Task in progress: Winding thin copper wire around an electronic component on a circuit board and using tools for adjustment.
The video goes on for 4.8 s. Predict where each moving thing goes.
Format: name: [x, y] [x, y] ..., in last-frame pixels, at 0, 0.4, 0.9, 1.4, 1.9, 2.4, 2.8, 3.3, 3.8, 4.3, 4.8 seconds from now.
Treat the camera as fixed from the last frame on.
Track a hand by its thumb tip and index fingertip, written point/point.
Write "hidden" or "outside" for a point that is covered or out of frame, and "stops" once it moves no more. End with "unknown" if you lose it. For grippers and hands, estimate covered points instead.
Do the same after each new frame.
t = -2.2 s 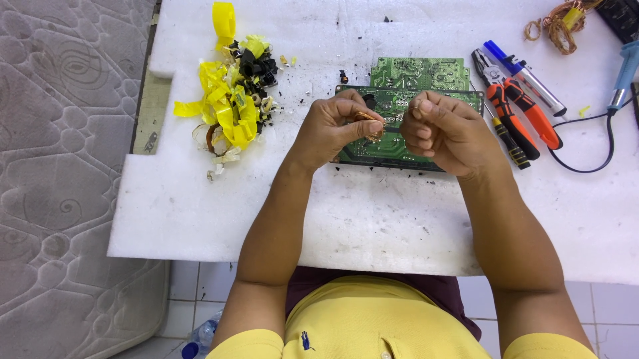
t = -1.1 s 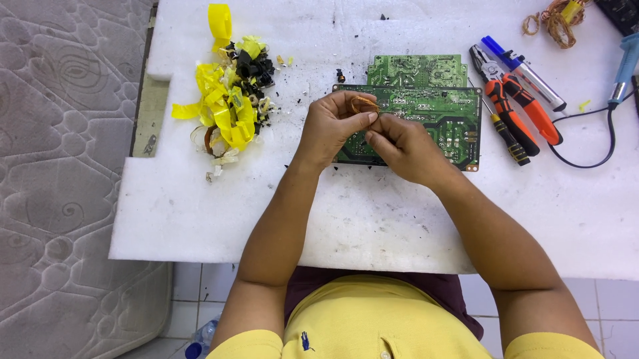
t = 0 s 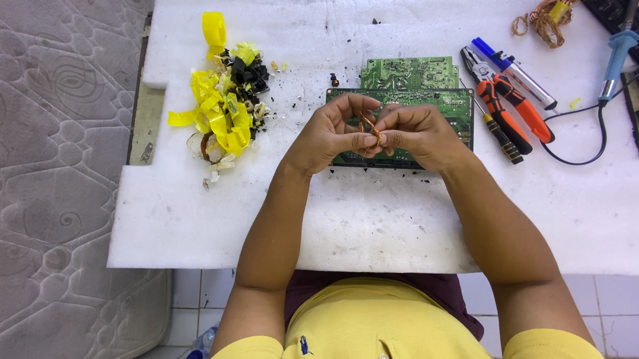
small copper wire coil: [368, 135] [372, 131] [379, 137] [378, 136] [379, 132] [379, 128] [384, 130] [372, 118] [368, 122] [371, 123] [382, 118]
left hand: [375, 140]/[376, 105] [375, 141]/[375, 108] [380, 137]/[381, 124] [377, 128]/[377, 126] [377, 122]/[380, 121] [374, 121]/[378, 120] [377, 121]/[381, 119] [365, 111]/[366, 111] [367, 111]/[375, 105] [370, 111]/[375, 106] [380, 112]/[381, 109]
right hand: [375, 138]/[373, 134] [374, 139]/[376, 144] [380, 134]/[382, 138] [382, 135]/[383, 131] [391, 122]/[386, 109] [401, 123]/[391, 108] [404, 111]/[401, 119] [384, 123]/[384, 130] [382, 123]/[382, 126] [399, 104]/[393, 116] [384, 119]/[381, 123]

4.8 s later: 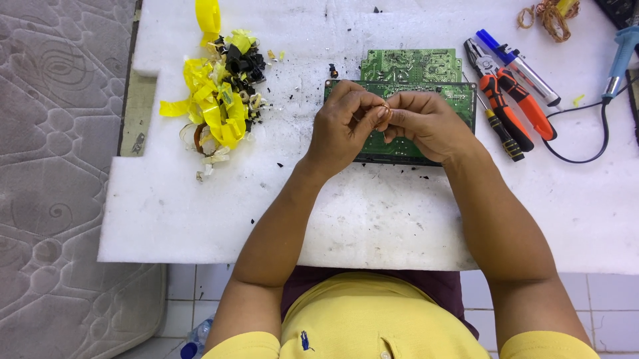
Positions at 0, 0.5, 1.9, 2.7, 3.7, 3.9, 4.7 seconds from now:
right hand: [384, 114]/[381, 117] [399, 107]/[399, 121] [395, 98]/[388, 106] [398, 96]/[390, 108] [383, 109]/[383, 116] [382, 114]/[382, 117] [380, 114]/[384, 119]

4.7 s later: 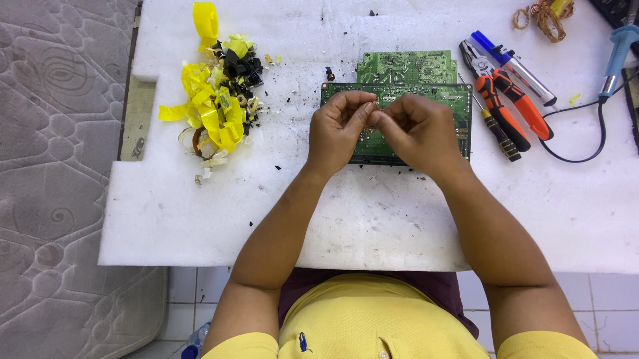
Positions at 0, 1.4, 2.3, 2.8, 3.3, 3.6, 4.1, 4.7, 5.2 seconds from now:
small copper wire coil: [367, 118] [378, 118] [372, 117] [373, 111] [380, 109] [381, 108] [380, 111] [380, 116] [372, 116]
left hand: [368, 105]/[372, 98] [375, 114]/[378, 107] [374, 108]/[371, 98] [366, 101]/[370, 96] [377, 107]/[376, 101] [372, 104]/[374, 96] [370, 105]/[372, 99] [377, 115]/[379, 105] [368, 104]/[372, 108]
right hand: [376, 115]/[380, 120] [389, 103]/[389, 108] [373, 112]/[379, 119] [376, 115]/[387, 99] [385, 106]/[386, 104] [380, 111]/[383, 106] [391, 99]/[378, 106] [384, 107]/[389, 108] [380, 107]/[367, 98]

